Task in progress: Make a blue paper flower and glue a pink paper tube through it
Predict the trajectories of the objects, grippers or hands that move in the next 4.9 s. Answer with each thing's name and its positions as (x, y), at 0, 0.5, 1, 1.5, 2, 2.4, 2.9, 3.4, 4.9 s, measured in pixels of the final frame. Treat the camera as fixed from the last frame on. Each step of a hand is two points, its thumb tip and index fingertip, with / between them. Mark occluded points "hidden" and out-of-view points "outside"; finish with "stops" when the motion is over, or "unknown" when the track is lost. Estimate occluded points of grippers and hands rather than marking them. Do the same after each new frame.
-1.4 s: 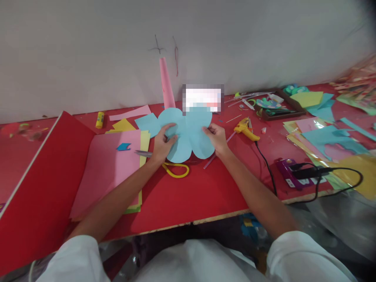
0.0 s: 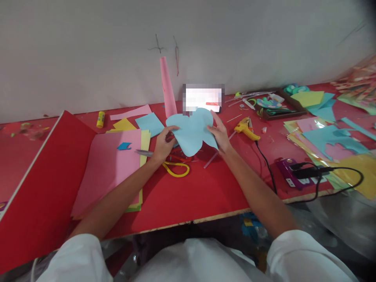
blue paper flower cutout: (192, 130) (190, 129) (185, 123) (191, 124) (186, 127) (185, 130) (185, 128) (186, 131) (145, 83)
left hand: (178, 138)/(178, 130) (177, 135)/(178, 134) (175, 131)/(166, 128) (180, 136)/(180, 130) (183, 137)/(178, 131) (187, 139)/(180, 140) (180, 135)/(178, 133) (180, 138)/(181, 133) (145, 88)/(138, 94)
right hand: (205, 126)/(208, 113) (207, 126)/(203, 124) (197, 131)/(204, 115) (197, 130)/(202, 122) (194, 132)/(194, 132) (193, 134)/(194, 137) (192, 134)/(193, 136) (196, 130)/(194, 133) (176, 162)/(173, 157)

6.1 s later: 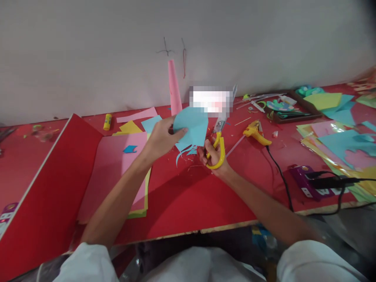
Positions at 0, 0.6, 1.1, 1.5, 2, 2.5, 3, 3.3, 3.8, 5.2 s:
blue paper flower cutout: (192, 126) (197, 129) (195, 134) (160, 99) (170, 97) (172, 98) (172, 99) (173, 100) (176, 105) (188, 116)
scissors with yellow and red handles: (219, 133) (219, 132) (217, 134) (199, 143) (197, 147) (196, 148) (197, 148) (199, 147) (199, 147) (201, 149)
left hand: (187, 130)/(178, 133) (193, 136)/(187, 139) (195, 146)/(184, 150) (177, 113)/(171, 129) (175, 123)/(158, 130) (175, 124)/(157, 130) (177, 125)/(159, 131) (179, 126)/(163, 131) (181, 129)/(168, 131) (197, 132)/(184, 142)
right hand: (204, 139)/(205, 150) (202, 140)/(205, 148) (202, 144)/(208, 153) (200, 155)/(191, 159) (196, 159)/(192, 160) (194, 160)/(193, 160) (195, 159)/(194, 161) (196, 159)/(195, 162) (198, 159)/(192, 160) (197, 160)/(192, 163)

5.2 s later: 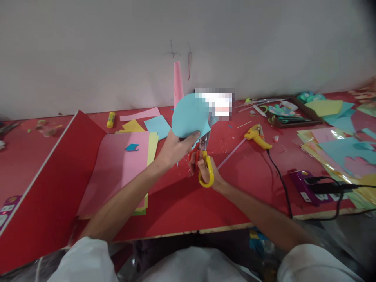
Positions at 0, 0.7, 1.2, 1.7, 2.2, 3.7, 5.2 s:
blue paper flower cutout: (191, 116) (196, 125) (180, 102) (179, 103) (178, 104) (172, 119) (178, 122)
left hand: (200, 132)/(186, 142) (207, 139)/(194, 150) (190, 124)/(172, 132) unknown
right hand: (198, 160)/(193, 163) (193, 160)/(189, 168) (205, 156)/(190, 161) (197, 162)/(189, 165) (196, 161)/(191, 165) (194, 164)/(193, 164) (198, 162)/(190, 162)

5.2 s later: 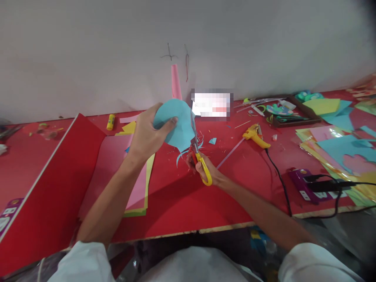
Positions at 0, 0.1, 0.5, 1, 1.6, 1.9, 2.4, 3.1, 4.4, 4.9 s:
blue paper flower cutout: (176, 123) (178, 125) (182, 126) (186, 129) (195, 134) (188, 130) (183, 146) (202, 133) (180, 97) (181, 99)
scissors with yellow and red handles: (196, 150) (197, 150) (199, 150) (200, 151) (201, 155) (204, 150) (209, 145) (231, 140) (195, 149) (195, 149)
left hand: (179, 118)/(173, 119) (181, 120)/(175, 119) (185, 122)/(181, 118) (187, 125)/(184, 125) (193, 130)/(189, 132) (186, 128)/(181, 121) (181, 146)/(185, 135) (208, 147)/(201, 146) (182, 117)/(173, 125) (180, 118)/(172, 126)
right hand: (196, 163)/(189, 162) (197, 162)/(190, 164) (199, 163)/(193, 164) (199, 161)/(193, 164) (195, 160)/(194, 165) (203, 157)/(195, 163) (192, 155)/(198, 160) (207, 142)/(213, 148) (193, 161)/(192, 162) (194, 161)/(189, 162)

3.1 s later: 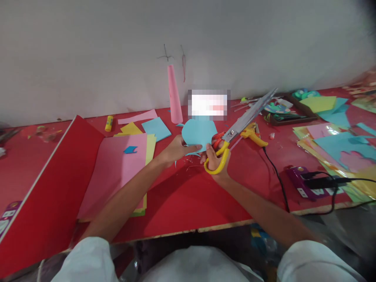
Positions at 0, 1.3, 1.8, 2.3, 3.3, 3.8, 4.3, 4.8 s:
blue paper flower cutout: (199, 133) (176, 97) (177, 99) (175, 100) (177, 103) (176, 105) (179, 109) (179, 107)
scissors with yellow and red handles: (228, 139) (193, 149) (193, 149) (195, 149) stops
left hand: (205, 146)/(199, 145) (179, 117)/(170, 125) (177, 118)/(170, 126) (181, 119)/(175, 129) (182, 124)/(176, 137) (187, 124)/(180, 139) (189, 126)/(183, 142) (188, 122)/(179, 137)
right hand: (205, 142)/(211, 147) (191, 160)/(191, 162) (191, 160)/(188, 161) (194, 161)/(190, 162) (195, 161)/(191, 162) (195, 160)/(189, 161) (193, 161)/(190, 163) (193, 160)/(190, 164)

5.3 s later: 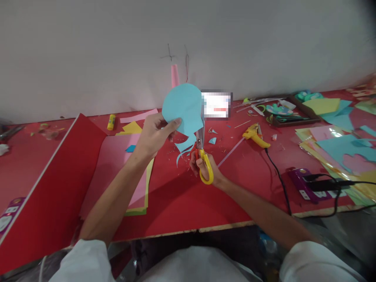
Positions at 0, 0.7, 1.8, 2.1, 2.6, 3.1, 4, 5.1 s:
blue paper flower cutout: (183, 108) (189, 114) (187, 114) (184, 120) (190, 123) (184, 119) (180, 125) (187, 132)
left hand: (183, 121)/(173, 132) (189, 124)/(179, 136) (185, 116)/(178, 129) (183, 118)/(176, 116) (191, 123)/(183, 124) (183, 118)/(174, 115) (182, 125)/(175, 112) (186, 125)/(184, 116)

